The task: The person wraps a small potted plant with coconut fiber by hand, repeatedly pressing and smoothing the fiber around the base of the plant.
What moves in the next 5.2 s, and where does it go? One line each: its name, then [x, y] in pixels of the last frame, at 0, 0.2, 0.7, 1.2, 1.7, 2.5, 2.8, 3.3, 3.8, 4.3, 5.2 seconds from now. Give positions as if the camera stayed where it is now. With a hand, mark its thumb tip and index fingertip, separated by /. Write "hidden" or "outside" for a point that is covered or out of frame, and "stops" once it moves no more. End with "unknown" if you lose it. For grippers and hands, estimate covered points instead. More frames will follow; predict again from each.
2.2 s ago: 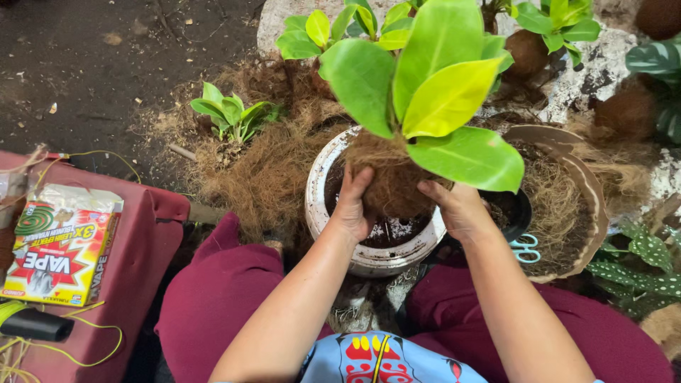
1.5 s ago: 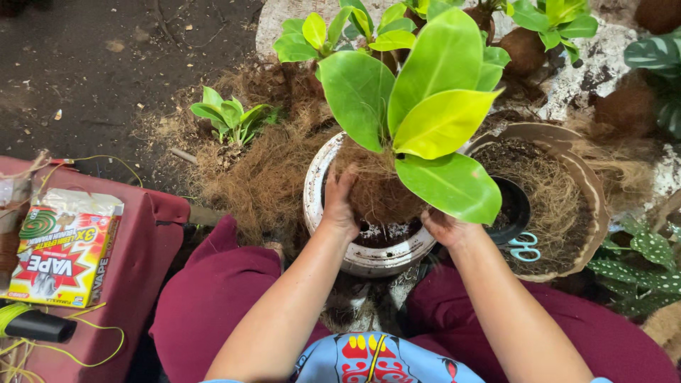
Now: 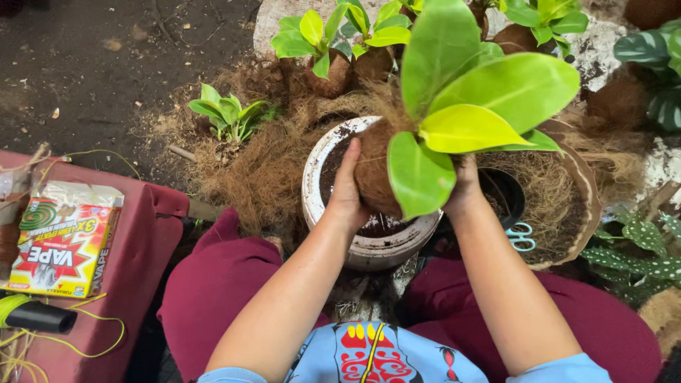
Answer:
leafy plant with coconut fiber root ball: [410, 154] [405, 157] [410, 145] [393, 159] [403, 159] [394, 158] [407, 170] [395, 143] [401, 141] [401, 143] [394, 135]
left hand: [355, 141]/[379, 140] [340, 150]/[378, 147] [356, 149]/[363, 146] [335, 146]/[370, 137] [351, 145]/[372, 134] [356, 143]/[361, 135] [371, 156]/[373, 146] [353, 141]/[364, 140] [365, 157]/[357, 161] [348, 146]/[373, 153] [343, 161]/[350, 150]
right hand: [454, 127]/[424, 124] [446, 141]/[410, 140] [469, 132]/[436, 118] [450, 134]/[422, 125] [446, 138]/[418, 134] [453, 145]/[423, 139] [466, 145]/[434, 137] [475, 152]/[439, 125] [466, 153]/[446, 127] [459, 134]/[427, 137] [451, 161]/[448, 130]

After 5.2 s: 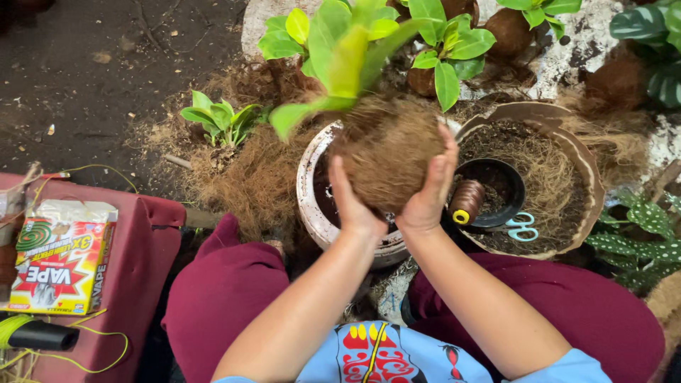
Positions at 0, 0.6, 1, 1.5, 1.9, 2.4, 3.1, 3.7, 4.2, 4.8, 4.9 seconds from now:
leafy plant with coconut fiber root ball: [383, 133] [358, 135] [386, 169] [374, 157] [370, 163] [399, 145] [396, 157] [394, 154] [385, 150] [378, 149] [376, 151]
left hand: [333, 163]/[342, 151] [313, 148]/[346, 133] [327, 151]/[346, 140] [318, 137]/[361, 132] [318, 141]/[354, 136] [329, 142]/[358, 140] [339, 148]/[365, 140] [335, 138]/[367, 132] [328, 144]/[357, 136] [326, 137]/[354, 125] [326, 136]/[349, 121]
right hand: [441, 158]/[438, 125] [459, 115]/[435, 119] [425, 133]/[397, 133] [442, 127]/[414, 123] [402, 191]/[418, 127] [454, 130]/[417, 123] [458, 121]/[416, 125] [440, 133]/[417, 118] [443, 128]/[432, 115] [359, 205]/[394, 129] [359, 208]/[400, 131]

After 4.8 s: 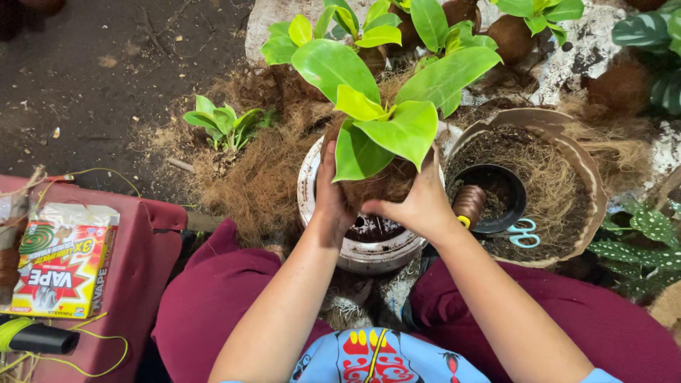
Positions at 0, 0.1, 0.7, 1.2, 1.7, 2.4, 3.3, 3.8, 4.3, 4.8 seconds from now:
leafy plant with coconut fiber root ball: [380, 154] [377, 156] [359, 153] [360, 145] [336, 131] [333, 133] [339, 133] [352, 147] [354, 157] [374, 158]
left hand: [328, 141]/[355, 130] [328, 141]/[350, 126] [310, 151]/[340, 152] [316, 139]/[353, 135] [280, 143]/[332, 133] [277, 143]/[325, 128] [286, 136]/[336, 122] [298, 149]/[341, 150] [312, 154]/[343, 156] [330, 156]/[358, 143]
right hand: [360, 210]/[395, 135] [360, 213]/[402, 137] [472, 146]/[473, 136] [436, 158]/[404, 170] [445, 165]/[449, 167] [476, 155]/[476, 149] [482, 136]/[496, 159] [535, 102]/[523, 124] [553, 94]/[543, 117] [405, 170]/[401, 163]

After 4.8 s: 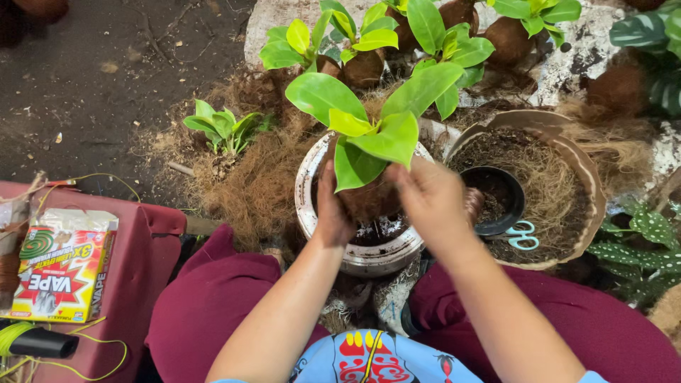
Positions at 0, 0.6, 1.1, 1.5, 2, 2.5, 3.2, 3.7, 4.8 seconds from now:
leafy plant with coconut fiber root ball: [370, 162] [391, 158] [339, 126] [363, 149] [381, 179] [384, 169] [369, 169] [355, 142] [347, 147]
left hand: [326, 160]/[354, 147] [354, 163]/[379, 164] [297, 143]/[338, 137] [316, 151]/[352, 150] [338, 160]/[358, 169] [353, 167]/[354, 149] [319, 160]/[345, 153] [308, 148]/[336, 134] [296, 152]/[327, 138]
right hand: [400, 174]/[395, 167] [388, 180]/[393, 177] [359, 241]/[368, 256] [369, 218]/[360, 201] [428, 150]/[420, 150] [431, 139]/[428, 125] [465, 137]/[457, 132] [450, 215]/[479, 189] [428, 175]/[428, 185]

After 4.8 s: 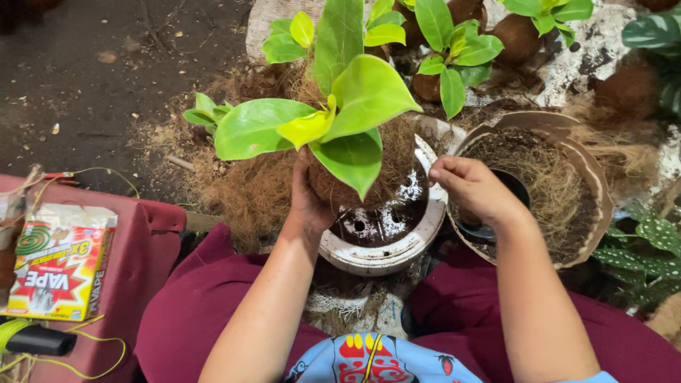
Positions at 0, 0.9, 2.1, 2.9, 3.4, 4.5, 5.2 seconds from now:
leafy plant with coconut fiber root ball: [353, 147] [340, 158] [354, 155] [329, 130] [330, 128] [330, 133] [325, 131]
spool of brown thread with yellow core: [469, 213] [469, 213] [469, 213] [481, 224] stops
left hand: [301, 152]/[332, 137] [287, 164]/[332, 157] [309, 164]/[341, 146] [276, 153]/[311, 132] [275, 157]/[310, 136] [276, 152]/[305, 132] [274, 152]/[302, 130]
right hand: [435, 176]/[434, 187] [478, 142]/[489, 154] [387, 197]/[367, 203] [484, 230]/[506, 202] [483, 212]/[497, 202] [391, 208]/[392, 214] [526, 184]/[532, 182]

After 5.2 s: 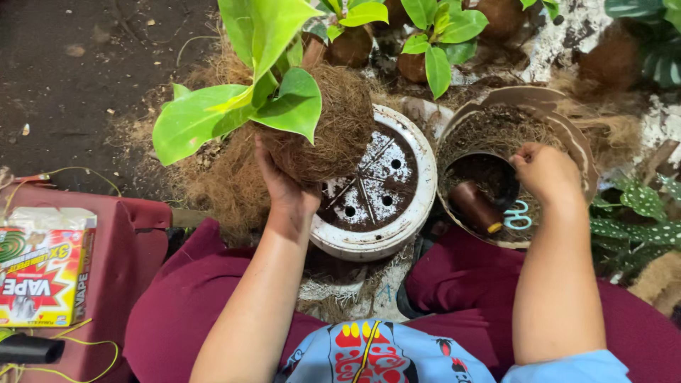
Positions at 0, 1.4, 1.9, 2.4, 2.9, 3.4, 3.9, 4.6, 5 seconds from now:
leafy plant with coconut fiber root ball: [309, 115] [320, 112] [327, 113] [328, 110] [338, 118] [308, 112] [322, 123] [349, 168] [348, 167]
spool of brown thread with yellow core: [476, 207] hidden [475, 188] stops
left hand: [256, 140]/[285, 116] [264, 137]/[295, 115] [271, 136]/[298, 114] [265, 136]/[292, 114] [286, 137]/[316, 117] [259, 138]/[289, 115] [265, 138]/[297, 121] [321, 155]/[331, 145] [310, 147]/[330, 142]
right hand: [513, 160]/[520, 157] [443, 189]/[444, 181] [489, 176]/[493, 161] [528, 129]/[522, 130] [471, 205]/[466, 207] [424, 208]/[416, 198] [399, 160]/[397, 175] [506, 92]/[500, 112] [519, 88]/[507, 104]

